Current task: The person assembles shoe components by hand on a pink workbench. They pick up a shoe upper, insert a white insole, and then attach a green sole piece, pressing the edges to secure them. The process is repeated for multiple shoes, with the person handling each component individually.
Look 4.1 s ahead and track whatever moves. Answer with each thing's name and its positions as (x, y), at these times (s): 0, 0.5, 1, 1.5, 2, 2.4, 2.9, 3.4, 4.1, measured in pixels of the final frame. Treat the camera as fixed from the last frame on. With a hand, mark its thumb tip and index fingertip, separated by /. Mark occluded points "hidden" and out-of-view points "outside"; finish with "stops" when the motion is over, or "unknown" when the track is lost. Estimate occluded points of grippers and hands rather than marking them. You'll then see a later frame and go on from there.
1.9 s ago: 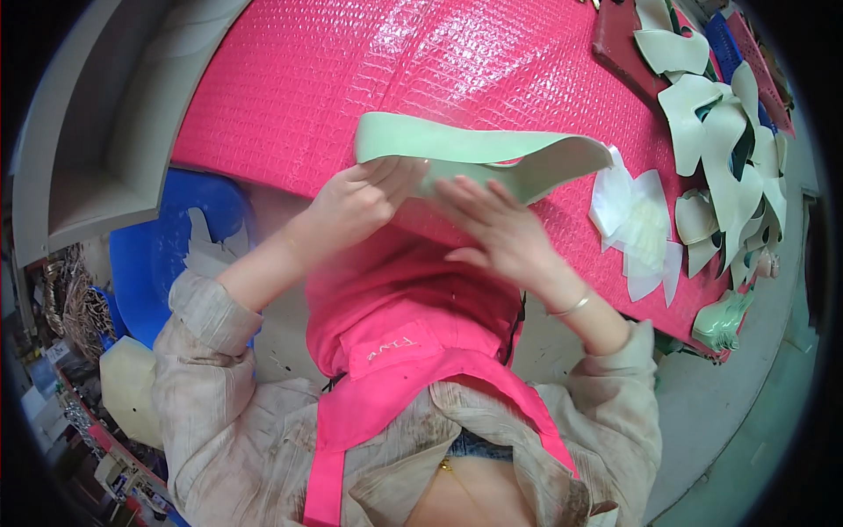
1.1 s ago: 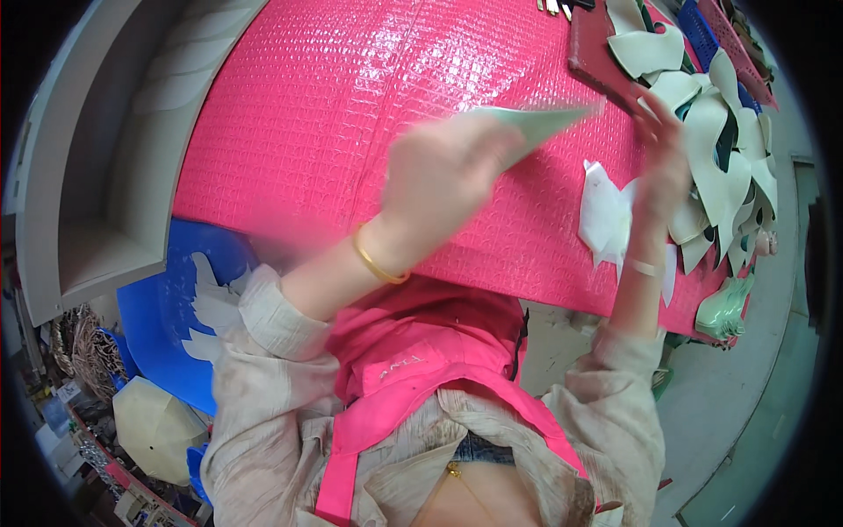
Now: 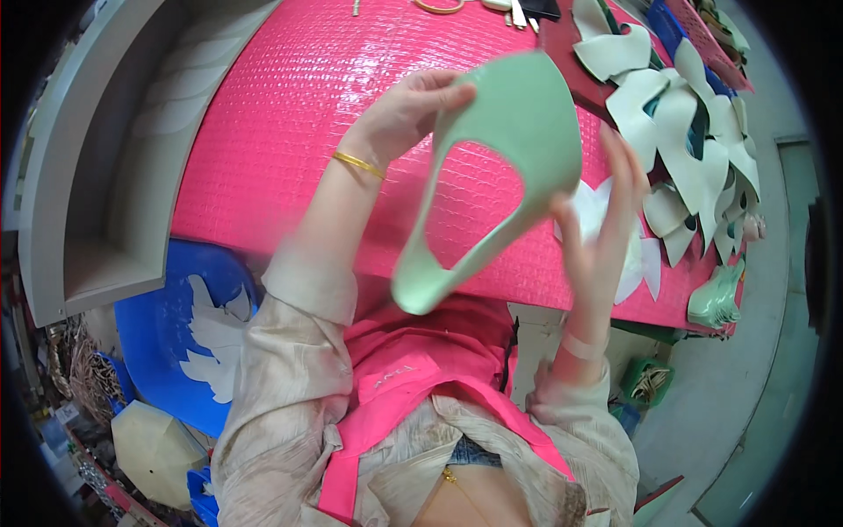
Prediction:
mint green shoe upper: (516, 145) (563, 160) (573, 205) (744, 284) hidden hidden hidden hidden hidden
roll of masking tape: (439, 4) (439, 4) (439, 4) (439, 4) (439, 4) (438, 3) (462, 69) (462, 151) (496, 224)
left hand: (473, 89)/(482, 92) (548, 209)/(540, 207) (513, 303)/(530, 286) (562, 248)/(582, 233) (573, 153)/(575, 148) (435, 10)/(434, 8) (413, 84)/(431, 68) (375, 162)/(370, 124) (432, 230)/(429, 216)
right hand: (539, 189)/(549, 152) (600, 146)/(586, 143) (683, 268)/(659, 191) (739, 289)/(739, 291) (742, 271)/(745, 264) outside (503, 81)/(484, 79) (514, 169)/(490, 171) (452, 217)/(445, 193)

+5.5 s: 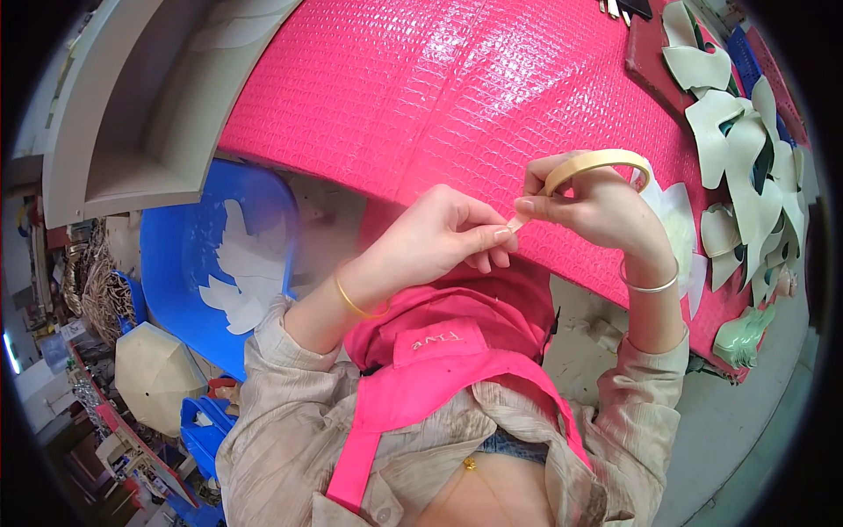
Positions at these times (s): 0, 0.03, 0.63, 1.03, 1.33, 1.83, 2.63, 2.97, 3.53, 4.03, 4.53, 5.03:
roll of masking tape: (597, 171) (594, 171) (528, 231) (528, 181) (552, 249) (521, 258) (589, 213) (549, 171) (571, 170) (633, 46) outside outside
left hand: (511, 233)/(514, 248) (511, 234)/(515, 248) (481, 164)/(499, 150) (476, 206)/(525, 206) (482, 197)/(520, 176) (483, 205)/(517, 190) (498, 235)/(516, 222) (523, 242)/(525, 246) (508, 229)/(510, 219) (542, 168)/(555, 166) (499, 43)/(516, 14) (522, 69)/(556, 50)
right hand: (523, 205)/(533, 208) (522, 203)/(534, 207) (552, 208)/(500, 276) (575, 189)/(500, 173) (625, 244)/(545, 284) (572, 273)/(494, 272) (682, 172)/(594, 150) (512, 218)/(500, 208) (520, 201)/(518, 207) (605, 33)/(578, 35) outside (544, 38)/(537, 52)

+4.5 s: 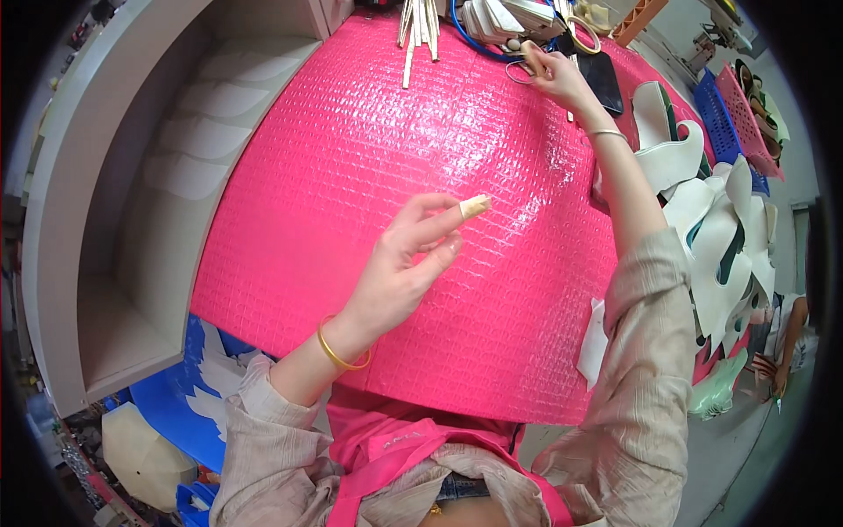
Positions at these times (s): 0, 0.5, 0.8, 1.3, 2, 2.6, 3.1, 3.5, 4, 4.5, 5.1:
roll of masking tape: (532, 61) (537, 81) stops
white shoe upper with green lining: (739, 184) (739, 184) (739, 184) (739, 184) (748, 140) hidden (668, 282) (513, 425) (476, 343) stops
white shoe upper with green lining: (665, 148) (665, 148) (665, 148) (661, 144) (666, 144) (639, 180) (619, 209) stops
translucent white toe stiffener: (593, 343) (593, 343) (593, 343) (593, 343) (593, 343) (593, 343) (593, 343) (593, 343) (593, 343) (603, 355) (547, 388)
left hand: (455, 246)/(476, 202) (478, 283)/(516, 262) (595, 313)/(667, 297) (660, 99)/(667, 66) (627, 119)/(628, 115) (645, 110)/(645, 107) (725, 279)/(716, 237) (525, 449)/(552, 354) (513, 350)/(541, 307) (600, 353)/(606, 352) (531, 392)/(546, 362)
right hand: (528, 75)/(526, 55) (504, 240)/(495, 250) (739, 214)/(745, 203) (652, 159)/(654, 138) (789, 155)/(787, 146) unknown

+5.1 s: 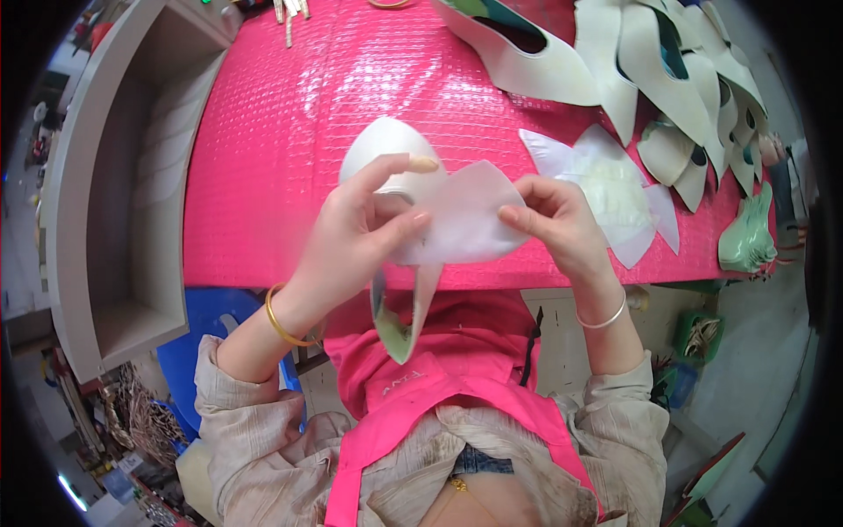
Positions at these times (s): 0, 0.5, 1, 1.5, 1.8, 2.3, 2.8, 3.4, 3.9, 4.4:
white shoe upper with green lining: (393, 198) (393, 198) (393, 198) (384, 250) (388, 271) (388, 266) (393, 263) (393, 273) (371, 254) (328, 168)
translucent white toe stiffener: (464, 217) (438, 228) (426, 233) (424, 204) (375, 229) (369, 225) (368, 226) (369, 225) (351, 211) (308, 127)
long white heel stiffener: hidden hidden hidden hidden hidden hidden hidden hidden (128, 218) (145, 190)
left hand: (425, 214)/(431, 178) (388, 249)/(383, 191) (376, 233)/(346, 163) (356, 239)/(321, 176) (347, 232)/(353, 228) (348, 232)/(330, 218) (330, 252)/(314, 221) (348, 292)/(366, 272) (258, 238)/(239, 204) (181, 182)/(178, 177)
right hand: (497, 226)/(486, 197) (497, 223)/(469, 209) (462, 227)/(459, 218) (440, 192)/(416, 201) (390, 194)/(389, 208) (388, 198)/(404, 215) (382, 200)/(410, 207) (419, 282)/(391, 247) (397, 224)/(383, 217) (373, 126)/(367, 118)

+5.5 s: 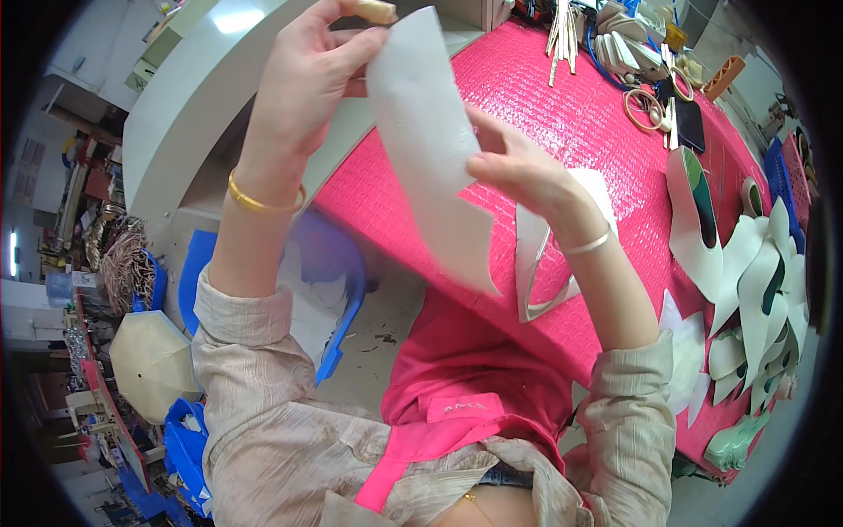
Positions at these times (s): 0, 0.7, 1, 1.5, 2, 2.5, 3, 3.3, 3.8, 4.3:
white shoe upper with green lining: (560, 250) (656, 262) (688, 228) (687, 225) (660, 266) (701, 210) (654, 254) (639, 259) (636, 262) (653, 265)
long white heel stiffener: (428, 152) (706, 320) (734, 305) (733, 299) (726, 262) (730, 266) (673, 294) (649, 302) (630, 317) (650, 306)
left hand: (376, 26)/(386, 18) (640, 273)/(617, 286) (676, 228)/(672, 262) (691, 250)/(676, 262) (714, 157)/(711, 207) (679, 249)/(693, 236) (600, 304)/(613, 294) (601, 317)/(604, 305) (613, 307)/(603, 222) (611, 318)/(617, 300)
right hand: (464, 164)/(439, 105) (707, 307)/(709, 281) (709, 266)/(718, 241) (690, 265)/(716, 232) (660, 265)/(715, 240) (688, 262)/(708, 239) (679, 238)/(682, 231) (645, 239)/(646, 236) (665, 248)/(644, 231) (689, 225)/(669, 224)

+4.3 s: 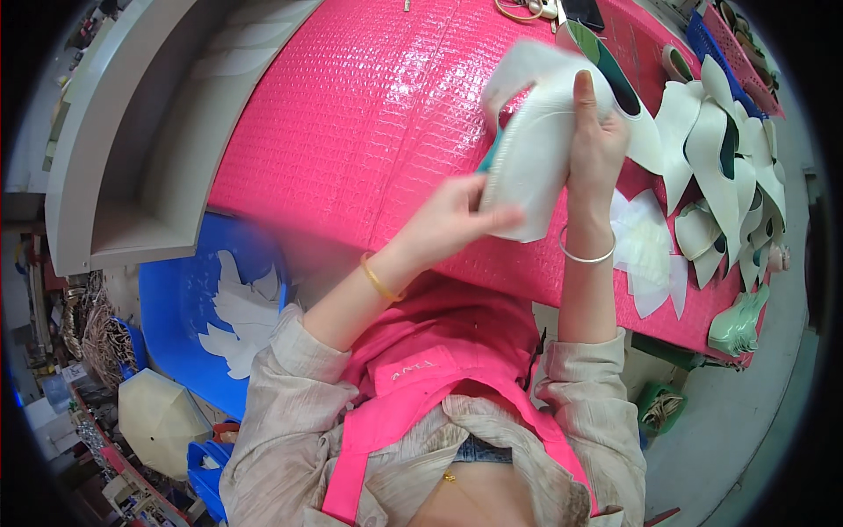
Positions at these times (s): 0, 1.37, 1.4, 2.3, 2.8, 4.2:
white shoe upper with green lining: (540, 132) (505, 103) (516, 104) (418, 74) (412, 122) (439, 52)
long white heel stiffener: (533, 171) (535, 145) (541, 144) (391, 80) hidden hidden
left hand: (518, 212)/(525, 192) (533, 209)/(536, 194) (533, 212)/(535, 197) (433, 99)/(335, 90) (280, 72)/(390, 49) (318, 40)/(447, 8)
right hand: (578, 79)/(559, 90) (576, 108)/(539, 123) (577, 110)/(539, 117) (398, 150)/(405, 128) (461, 44)/(442, 78) (446, 102)/(456, 32)

